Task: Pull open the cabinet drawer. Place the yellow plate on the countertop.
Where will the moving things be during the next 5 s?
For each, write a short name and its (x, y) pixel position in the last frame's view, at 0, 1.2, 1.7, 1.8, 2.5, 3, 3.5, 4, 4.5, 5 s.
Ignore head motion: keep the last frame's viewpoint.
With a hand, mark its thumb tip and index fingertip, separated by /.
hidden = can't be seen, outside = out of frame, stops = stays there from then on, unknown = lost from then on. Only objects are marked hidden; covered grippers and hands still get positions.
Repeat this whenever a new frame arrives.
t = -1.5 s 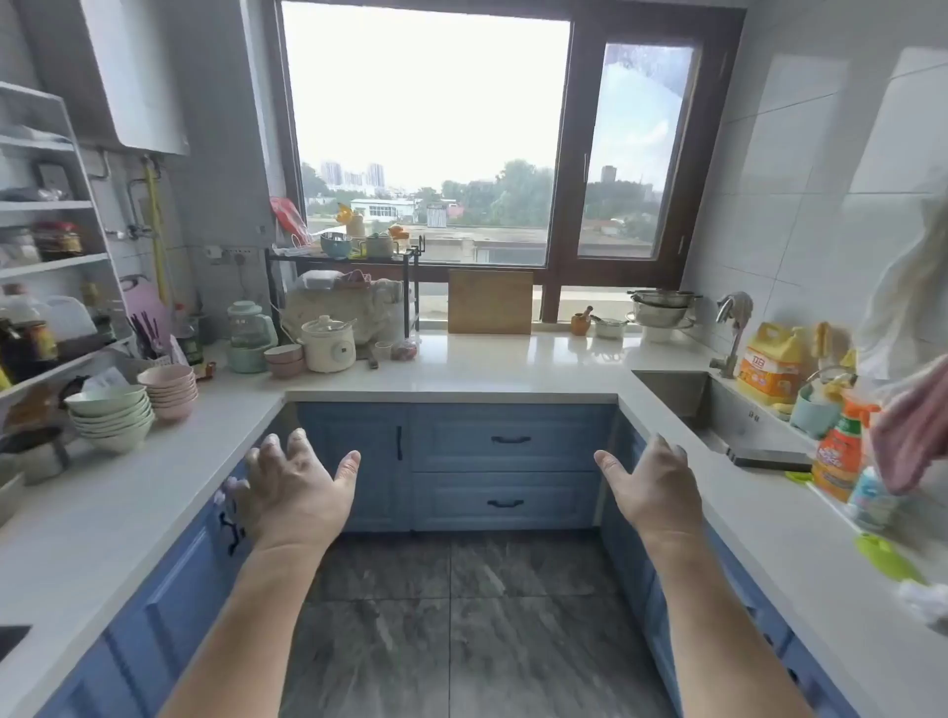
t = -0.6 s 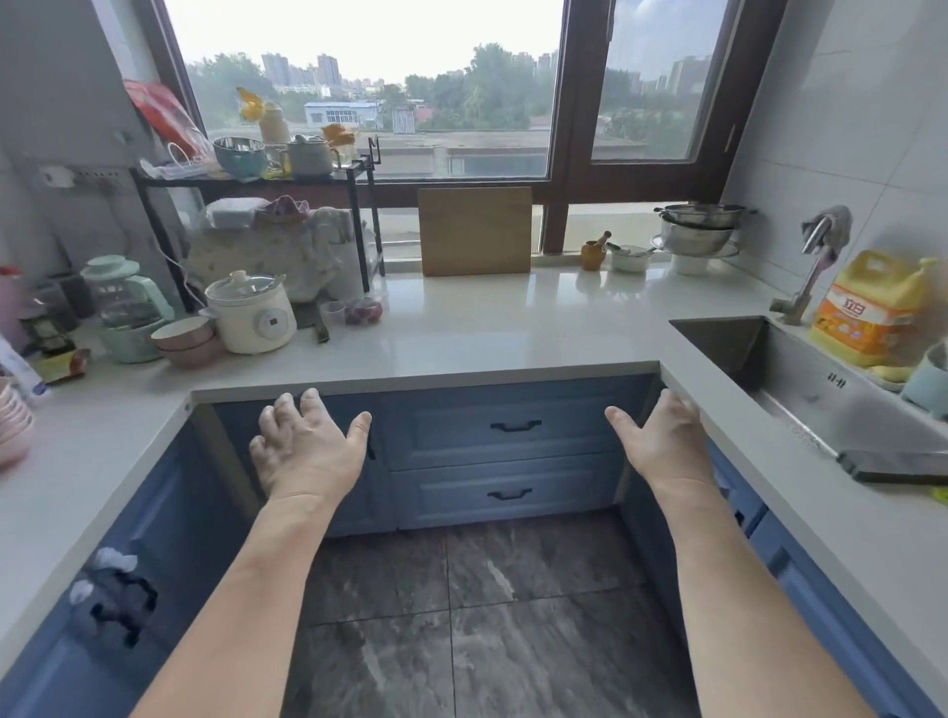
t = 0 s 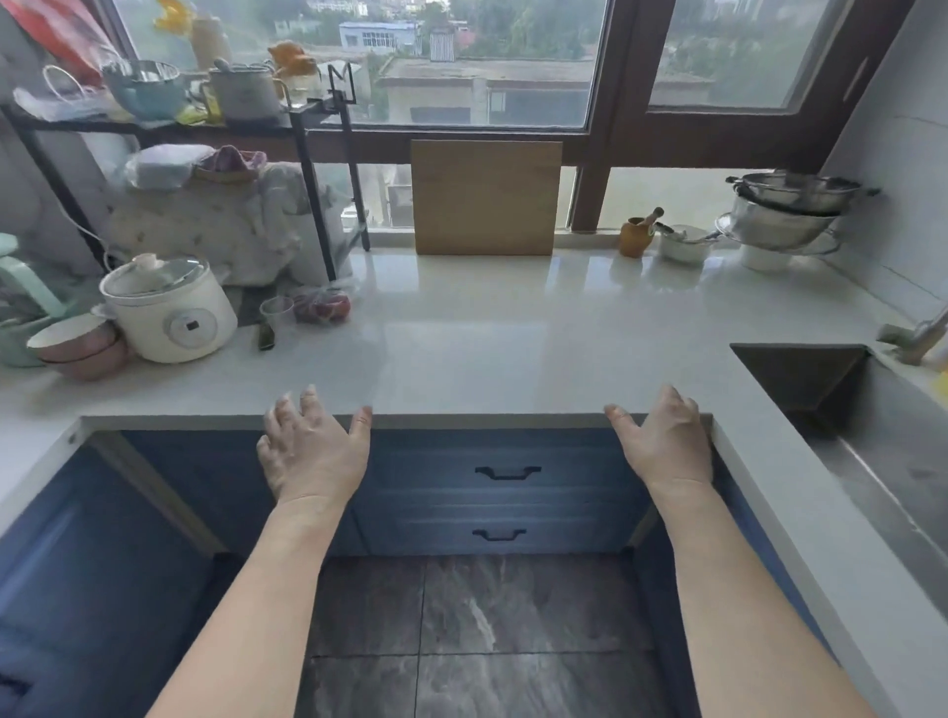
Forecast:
blue cabinet drawer with wire rack: (507, 469) (503, 468) (504, 472) (505, 477) (507, 496) (516, 522) (512, 558) (506, 610) (505, 624) (493, 604)
left hand: (358, 404)/(300, 385) (438, 473)/(407, 462) (441, 472)/(406, 457) (442, 470)/(406, 451) (440, 462)/(387, 445) (452, 496)/(380, 480) (450, 556)/(373, 533) (447, 618)/(359, 590) (441, 640)/(359, 603) (501, 594)/(452, 532)
right hand: (614, 402)/(656, 408) (493, 474)/(510, 463) (487, 493)/(504, 482) (489, 501)/(506, 487) (491, 522)/(509, 500) (590, 481)/(639, 467) (602, 532)/(655, 514) (617, 592)/(674, 571) (622, 608)/(675, 586) (602, 588)/(628, 529)

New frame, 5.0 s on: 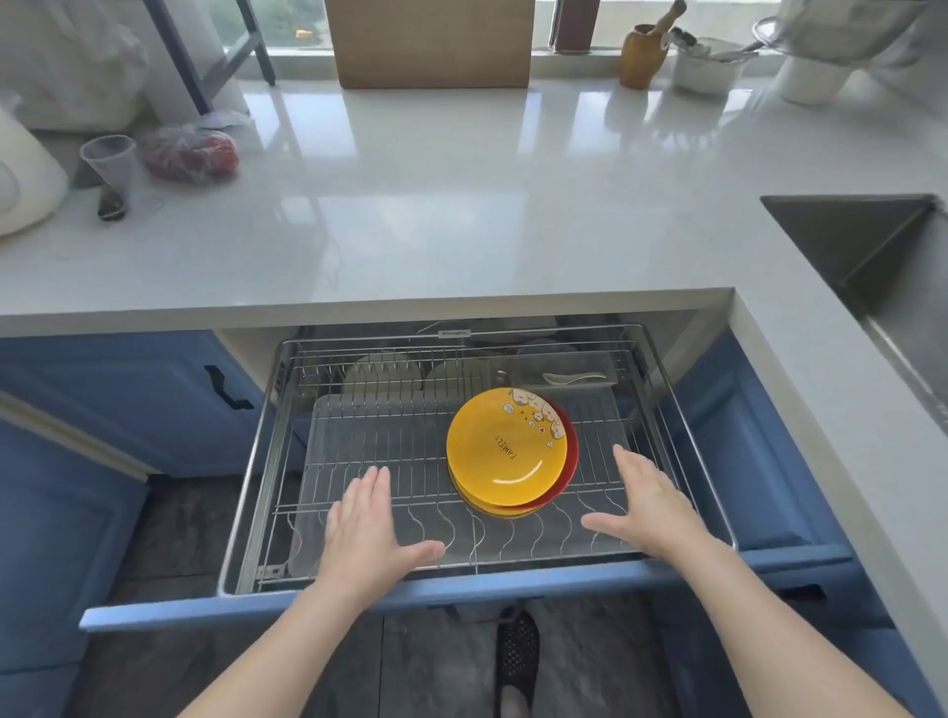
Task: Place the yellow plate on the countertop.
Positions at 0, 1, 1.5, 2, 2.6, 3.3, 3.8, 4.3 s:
yellow FAMILY plate: (507, 446) (513, 445) (507, 438) (497, 393) (462, 267) (391, 177) (341, 139) (332, 138)
left hand: (444, 536)/(381, 458) (486, 506)/(466, 415) (481, 496)/(468, 405) (454, 457)/(435, 351) (429, 317)/(401, 230) (355, 211)/(346, 151) (307, 161)/(300, 133) (309, 165)/(280, 139)
right hand: (579, 518)/(614, 442) (542, 485)/(545, 400) (542, 482)/(540, 391) (541, 442)/(536, 341) (510, 300)/(494, 218) (427, 190)/(424, 153) (360, 165)/(384, 140) (374, 157)/(416, 137)

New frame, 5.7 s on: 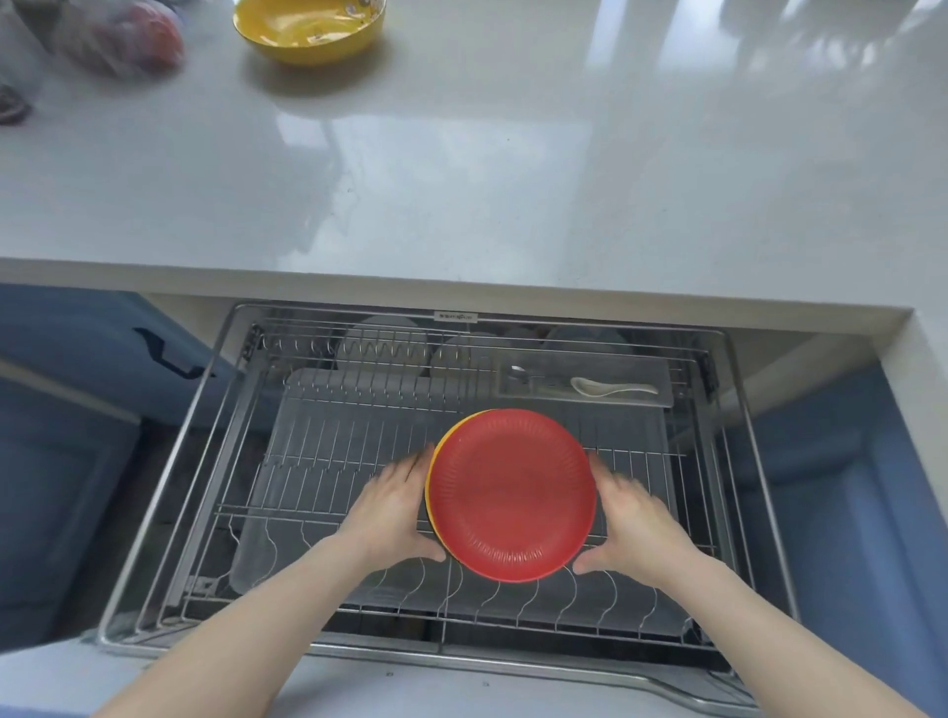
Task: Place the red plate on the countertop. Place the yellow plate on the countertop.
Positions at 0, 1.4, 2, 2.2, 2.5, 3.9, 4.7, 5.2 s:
red plate: (512, 494) (530, 270) (488, 103) (485, 73) (492, 31) (483, 26) stops
yellow FAMILY plate: (431, 474) (431, 474) (431, 474) (431, 474) (431, 474) (431, 474) (505, 494) (509, 470)
left hand: (450, 561)/(437, 440) (418, 396)/(422, 160) (419, 160)/(426, 57) (420, 125)/(433, 50) (436, 80)/(436, 28) (461, 508)/(453, 408) (457, 555)/(449, 439) (458, 537)/(454, 410)
right hand: (567, 574)/(576, 454) (627, 411)/(661, 156) (543, 144)/(574, 55) (529, 101)/(560, 35) (521, 66)/(549, 4) (581, 553)/(607, 422) (551, 564)/(554, 445) (553, 546)/(559, 419)

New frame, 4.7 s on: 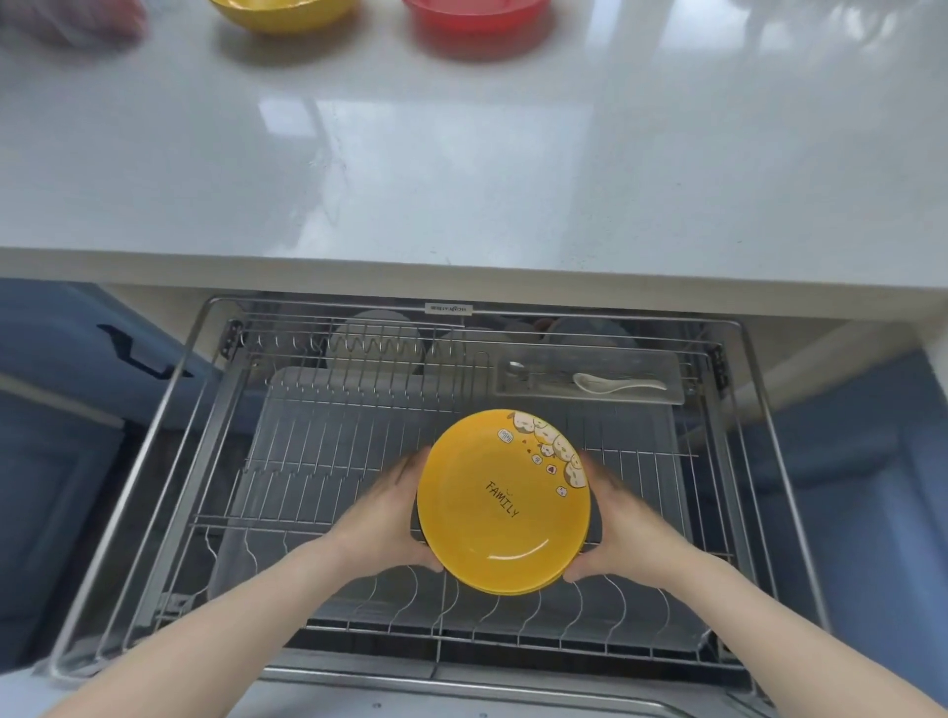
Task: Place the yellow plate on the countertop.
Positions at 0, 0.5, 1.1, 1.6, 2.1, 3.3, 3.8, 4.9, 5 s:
yellow FAMILY plate: (504, 502) (509, 477) (755, 274) (685, 76) outside outside stops
left hand: (452, 570)/(442, 442) (452, 553)/(446, 411) (584, 399)/(590, 163) (586, 157)/(606, 55) (601, 56)/outside (539, 426)/(553, 306) (441, 568)/(427, 445) (442, 571)/(447, 449) (442, 567)/(449, 443)
right hand: (555, 579)/(557, 448) (558, 564)/(563, 420) (854, 469)/(887, 174) (756, 157)/(761, 32) (725, 59)/outside (641, 443)/(662, 297) (567, 568)/(565, 443) (551, 583)/(550, 456) (552, 586)/(554, 455)

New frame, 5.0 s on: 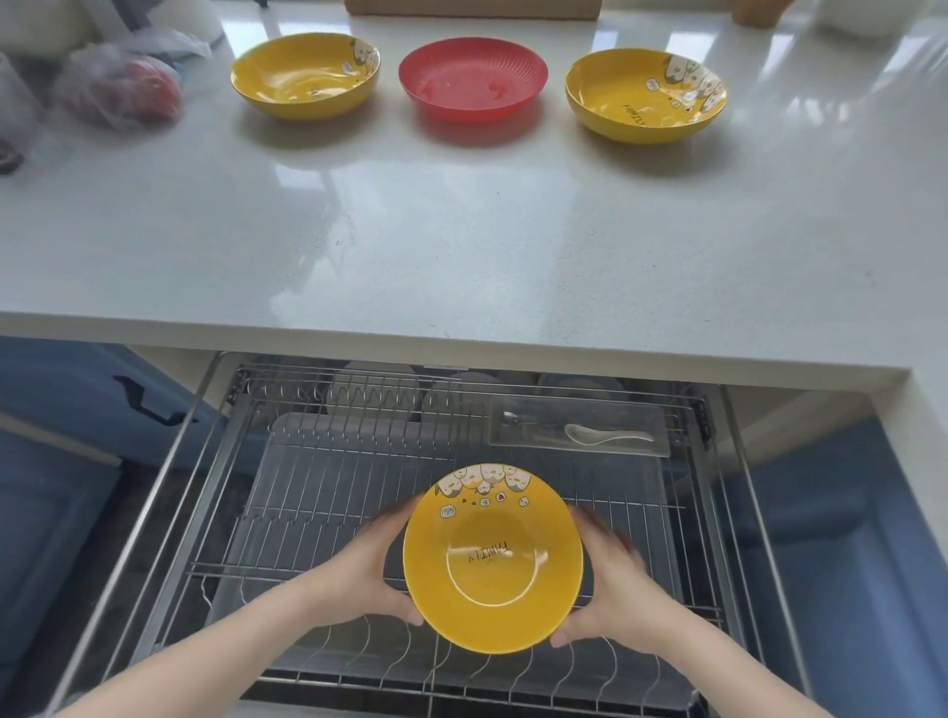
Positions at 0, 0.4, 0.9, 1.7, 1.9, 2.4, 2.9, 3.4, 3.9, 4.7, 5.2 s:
yellow FAMILY plate: (493, 558) (477, 581) (263, 356) (230, 188) (237, 174) stops
yellow FAMILY plate: hidden hidden (517, 533) (517, 533) (517, 533) (517, 533) (517, 533) (494, 553) (499, 557) (528, 450) (486, 289)
left hand: (436, 622)/(444, 497) (390, 672)/(387, 482) (178, 479)/(167, 285) (162, 252)/(166, 144) (165, 231)/(172, 134) (151, 199)/(110, 114) (415, 597)/(412, 465) (445, 617)/(427, 493) (450, 629)/(434, 494) (411, 551)/(415, 325) (394, 315)/(402, 185)
right hand: (541, 643)/(543, 511) (550, 694)/(559, 481) (372, 476)/(374, 265) (277, 239)/(298, 142) (276, 220)/(300, 130) (323, 248)/(379, 137) (535, 641)/(549, 485) (545, 630)/(554, 508) (538, 623)/(555, 488) (606, 589)/(633, 343) (526, 312)/(550, 173)

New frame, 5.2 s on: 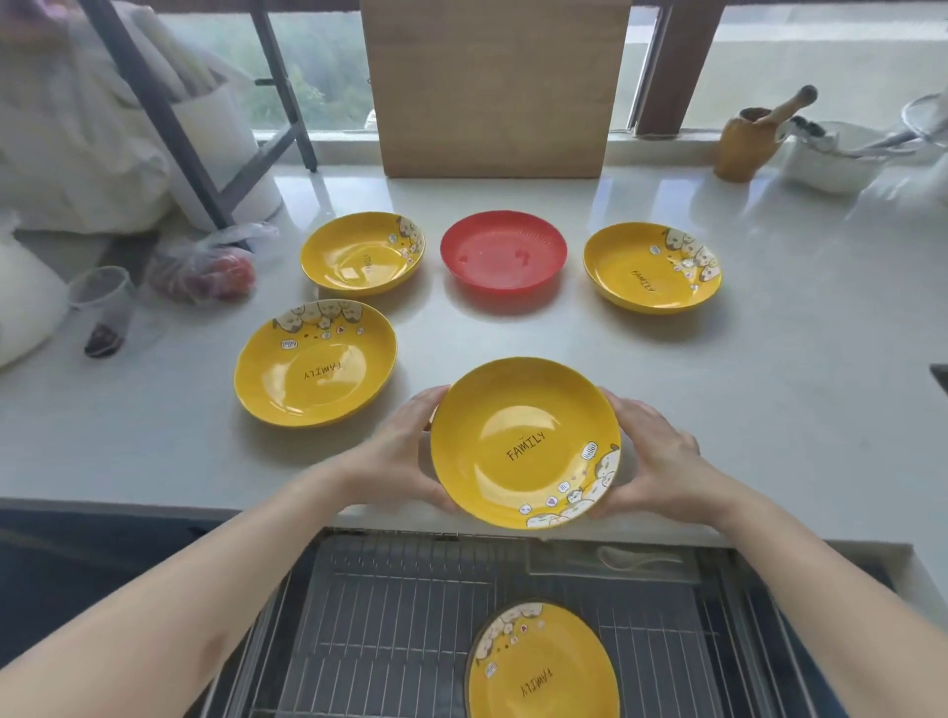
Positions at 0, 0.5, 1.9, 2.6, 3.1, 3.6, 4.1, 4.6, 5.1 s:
yellow FAMILY plate: (526, 443) (519, 377) (500, 348) stops
yellow FAMILY plate: (542, 666) (542, 666) (541, 689) (546, 686) (662, 716) (714, 478) (709, 416) (708, 383) (716, 394)
left hand: (465, 510)/(461, 383) (466, 428)/(437, 336) outside/(479, 637) outside/(487, 619) outside/(560, 602) (646, 545)/(627, 410) (650, 472)/(626, 362) (649, 428)/(611, 360) (592, 644)/(579, 550)
right hand: (579, 509)/(589, 380) (575, 424)/(578, 328) outside/(603, 646) outside/(597, 640) outside/(776, 652) (814, 572)/(788, 426) (799, 484)/(763, 372) (764, 444)/(787, 375) (696, 705)/(698, 596)

